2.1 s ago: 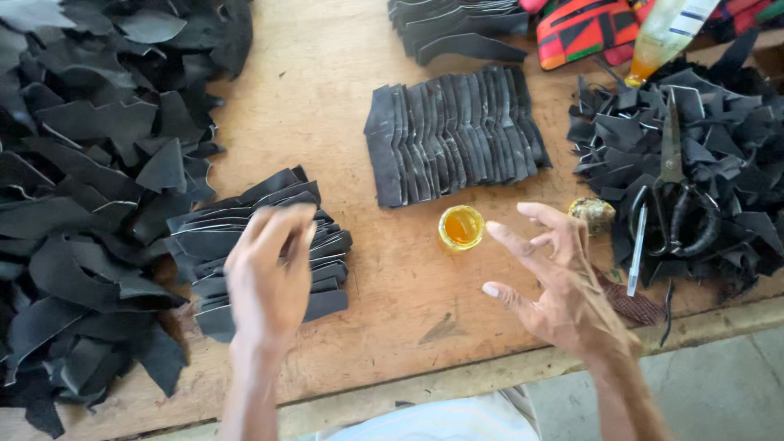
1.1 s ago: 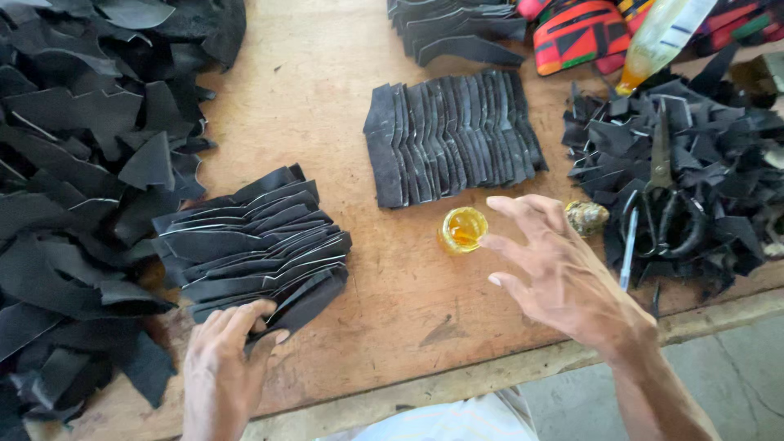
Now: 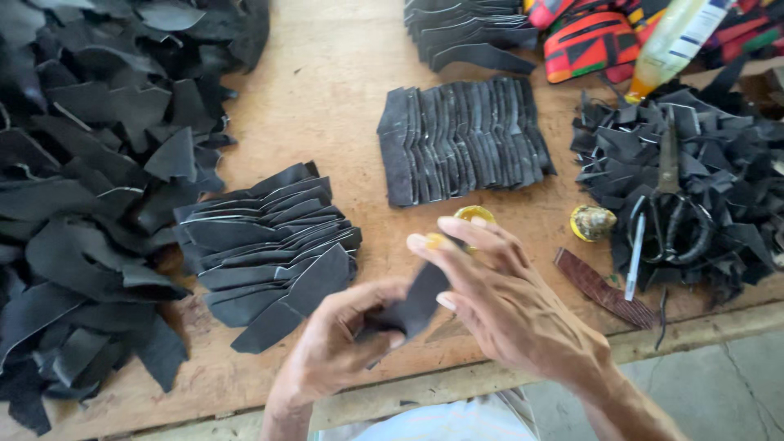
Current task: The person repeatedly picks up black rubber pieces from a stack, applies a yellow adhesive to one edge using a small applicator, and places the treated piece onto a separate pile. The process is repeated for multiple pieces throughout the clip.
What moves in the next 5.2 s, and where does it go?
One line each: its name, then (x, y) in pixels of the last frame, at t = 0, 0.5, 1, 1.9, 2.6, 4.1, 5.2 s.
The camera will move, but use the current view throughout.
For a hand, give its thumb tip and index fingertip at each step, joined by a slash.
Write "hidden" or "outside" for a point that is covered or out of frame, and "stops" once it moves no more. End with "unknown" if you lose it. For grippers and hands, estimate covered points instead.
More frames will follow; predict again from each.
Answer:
black rubber strip: (410, 310) (391, 311) (421, 331) (418, 316) (412, 309) (405, 285) (415, 248)
left hand: (401, 340)/(405, 282) (389, 268)/(382, 244) (412, 305)/(420, 262) (418, 285)/(418, 239) (413, 281)/(412, 236) (401, 293)/(397, 251) (411, 290)/(410, 224)
right hand: (449, 300)/(431, 241) (452, 315)/(466, 233) (447, 315)/(451, 233) (467, 300)/(445, 279) (470, 312)/(433, 288) (485, 280)/(475, 232) (445, 349)/(426, 292)

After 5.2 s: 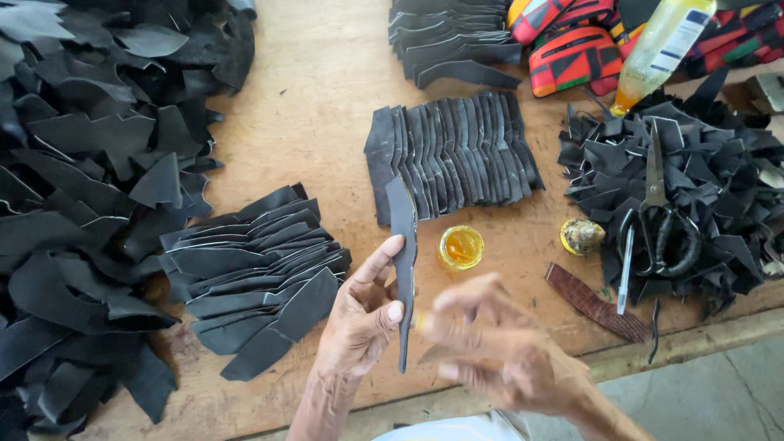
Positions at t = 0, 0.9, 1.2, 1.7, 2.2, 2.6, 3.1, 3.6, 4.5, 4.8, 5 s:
black rubber strip: (404, 269) (399, 246) (401, 252) (408, 266) (349, 222) (374, 192) (379, 179) (380, 172) hidden hidden hidden
stack of black rubber pieces: (255, 273) (255, 273) (255, 273) (255, 273) (255, 273) (255, 273) (255, 273) (255, 273) (265, 274) (272, 287) (283, 295)
left hand: (402, 311)/(400, 243) (405, 293)/(386, 223) (405, 295)/(392, 227) (407, 309)/(399, 237) (336, 262)/(333, 214) (370, 199)/(368, 174) (377, 178)/(353, 149) (289, 204)/(269, 176) (290, 203)/(269, 206) (329, 306)/(260, 216) (332, 329)/(270, 238)
right hand: (438, 371)/(415, 316) (448, 355)/(414, 331) (437, 356)/(414, 321) (444, 329)/(436, 275) (425, 351)/(406, 327) (410, 328)/(395, 300) (404, 341)/(392, 311) (353, 334)/(378, 241) (331, 318)/(339, 233) (332, 305)/(347, 218) (342, 308)/(353, 227)

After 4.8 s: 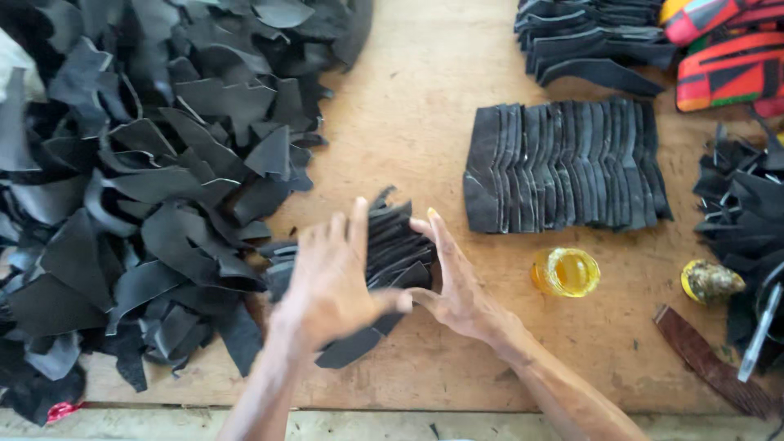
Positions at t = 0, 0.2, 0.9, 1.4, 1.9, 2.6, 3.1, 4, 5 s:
stack of black rubber pieces: (358, 272) (364, 280) (277, 239) (277, 241) (268, 233) stops
small bundle of black rubber strips: (594, 54) (594, 54) (594, 54) (594, 54) (594, 54) (571, 74) (577, 90) (410, 301) (421, 299)
wide row of glued black rubber pieces: (566, 167) (566, 167) (566, 167) (566, 167) (566, 167) (566, 167) (566, 167) (566, 167) (548, 163)
left hand: (405, 298)/(353, 198) (401, 320)/(358, 221) (333, 246)/(235, 180) (341, 248)/(250, 177) (561, 146)/(569, 56) (561, 79)/(568, 39) (515, 149)/(516, 43) (389, 323)/(448, 271) (490, 233)/(525, 192)
right hand: (404, 296)/(436, 214) (411, 300)/(439, 223) (332, 234)/(343, 149) (486, 336)/(538, 263) (621, 279)/(596, 248) (655, 307)/(705, 248) (662, 340)/outside (513, 361)/(592, 257) (589, 185)/(680, 141)

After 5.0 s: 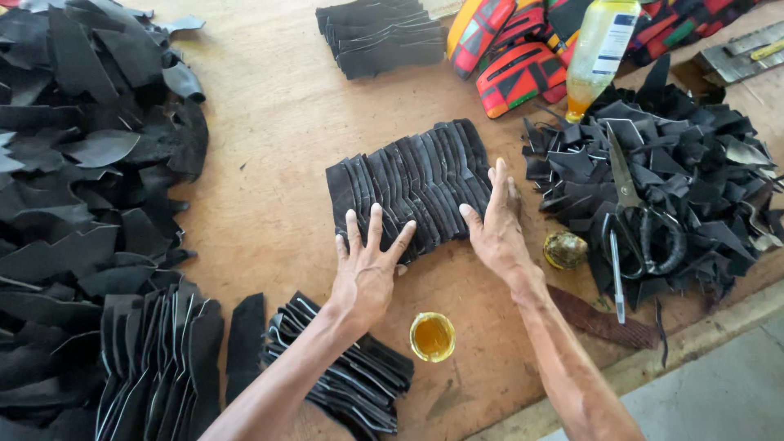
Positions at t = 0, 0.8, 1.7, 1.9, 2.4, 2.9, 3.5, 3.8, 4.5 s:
small bundle of black rubber strips: (339, 365) (339, 365) (349, 366) (384, 372) (391, 373) stops
wide row of glued black rubber pieces: (414, 194) (386, 141) stops
small glass jar of yellow glue: (431, 337) (431, 337) (495, 301) (501, 310) (514, 330) (509, 323) (495, 329) stops
left hand: (398, 269)/(412, 221) (381, 219)/(359, 156) (401, 379)/(380, 338) (438, 410)/(423, 361) (447, 423)/(439, 386) (440, 425)/(431, 378) (434, 404)/(429, 346) (434, 405)/(432, 356) (434, 415)/(434, 366)
right hand: (457, 198)/(503, 142) (436, 143)/(486, 77) (483, 331)/(533, 249) (486, 336)/(546, 264) (495, 358)/(562, 292) (488, 351)/(554, 286) (471, 357)/(524, 270) (476, 357)/(526, 270) (482, 360)/(534, 278)

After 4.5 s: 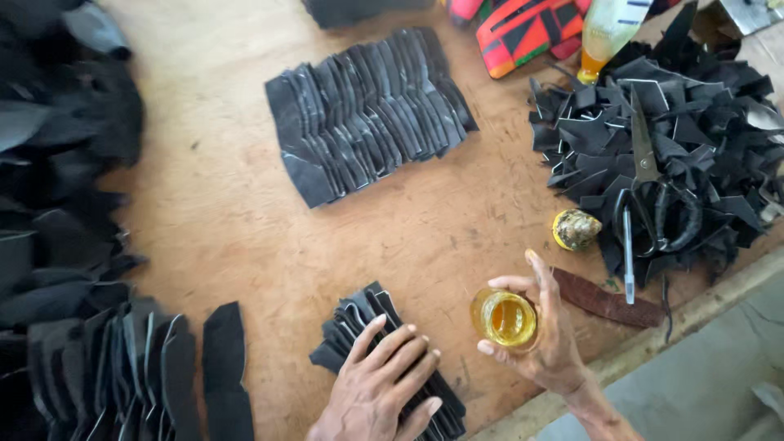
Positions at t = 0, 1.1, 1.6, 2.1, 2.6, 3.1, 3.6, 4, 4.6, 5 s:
small glass jar of yellow glue: (503, 317) (530, 303) (519, 309) (511, 313) (500, 332) stops
black rubber strip: hidden hidden hidden (364, 407) (358, 402) (367, 397) (428, 378) (450, 412) (466, 412) (458, 399)
left hand: (437, 406)/(434, 356) (439, 429)/(429, 364) (423, 424)/(421, 355) (293, 381)/(282, 353) (355, 364)/(331, 354) (352, 371)/(333, 325) (420, 361)/(401, 299) (441, 390)/(433, 310) (453, 401)/(446, 301) (446, 398)/(428, 276)
right hand: (483, 344)/(536, 256) (497, 325)/(558, 252) (484, 330)/(550, 253) (476, 324)/(543, 251) (477, 359)/(548, 255) (497, 372)/(485, 309) (538, 381)/(546, 339) (502, 428)/(506, 331) (495, 394)/(500, 319) (474, 393)/(465, 337)

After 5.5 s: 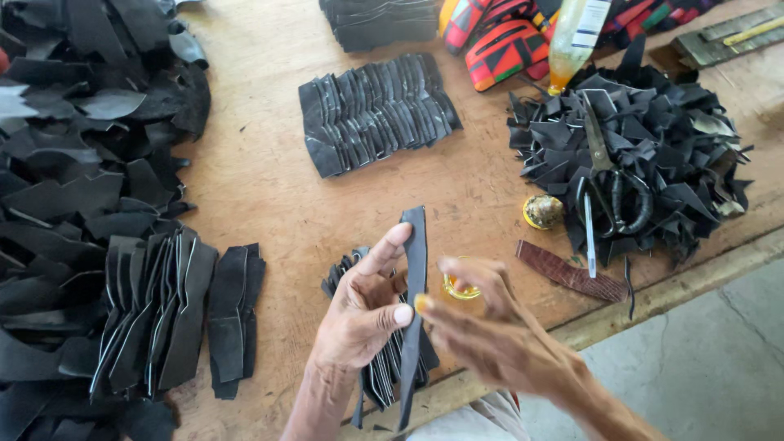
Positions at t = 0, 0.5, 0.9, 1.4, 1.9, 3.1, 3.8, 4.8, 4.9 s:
black rubber strip: (414, 314) (415, 310) (409, 277) (396, 260) (393, 240) (409, 231) (395, 218) (398, 225) (406, 219)
left hand: (410, 317)/(407, 231) (406, 311)/(404, 243) (406, 301)/(403, 234) (397, 292)/(389, 227) (403, 291)/(396, 255) (413, 303)/(408, 238) (404, 292)/(392, 226) (401, 256)/(392, 238) (405, 223)/(386, 228)
right hand: (430, 339)/(419, 301) (432, 319)/(421, 262) (452, 301)/(429, 287) (431, 330)/(405, 305) (482, 324)/(458, 280) (440, 355)/(423, 300) (442, 363)/(428, 320) (508, 273)/(592, 197) (505, 280)/(585, 205)

